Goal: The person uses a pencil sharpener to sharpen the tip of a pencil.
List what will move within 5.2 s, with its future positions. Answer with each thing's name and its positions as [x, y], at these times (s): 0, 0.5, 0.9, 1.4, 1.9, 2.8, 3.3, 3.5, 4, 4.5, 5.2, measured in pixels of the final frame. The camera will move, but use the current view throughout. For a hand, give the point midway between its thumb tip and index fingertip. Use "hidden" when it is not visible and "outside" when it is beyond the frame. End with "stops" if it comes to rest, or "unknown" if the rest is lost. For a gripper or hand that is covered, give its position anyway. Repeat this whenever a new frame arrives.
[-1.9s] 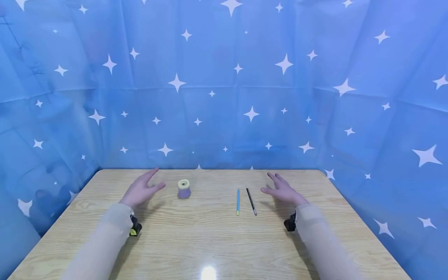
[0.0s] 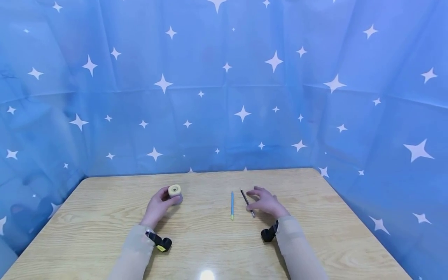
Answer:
purple and yellow pencil sharpener: [175, 194] [176, 195] [175, 195] [175, 195] [174, 194] [179, 187] [183, 184] [182, 184] [186, 183] [189, 185] [192, 187]
black pencil: [248, 203] [251, 201] [249, 203] [250, 206] [251, 194] [239, 186] [231, 178] [229, 181] [225, 183] [223, 184] [220, 185]
left hand: [181, 192] [182, 193] [182, 193] [182, 193] [180, 191] [188, 187] [192, 183] [192, 184] [196, 184] [198, 186] [202, 187]
right hand: [253, 200] [254, 200] [259, 206] [261, 207] [257, 197] [247, 187] [239, 180] [237, 182] [234, 183] [231, 184] [228, 185]

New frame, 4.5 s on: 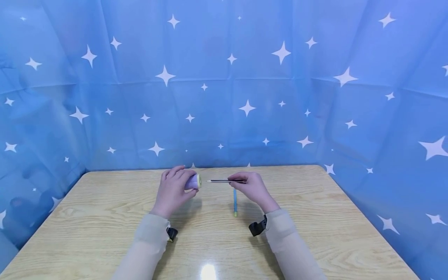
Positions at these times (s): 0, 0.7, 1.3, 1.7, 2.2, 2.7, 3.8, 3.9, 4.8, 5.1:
purple and yellow pencil sharpener: [192, 182] [195, 184] [200, 185] [199, 186] [201, 184] [200, 182] stops
left hand: [201, 182] [205, 184] [209, 186] [209, 187] [210, 185] [209, 182] [209, 181] [210, 182] [213, 181] [210, 179]
right hand: [234, 181] [231, 182] [228, 184] [226, 185] [227, 184] [232, 181] [234, 177] stops

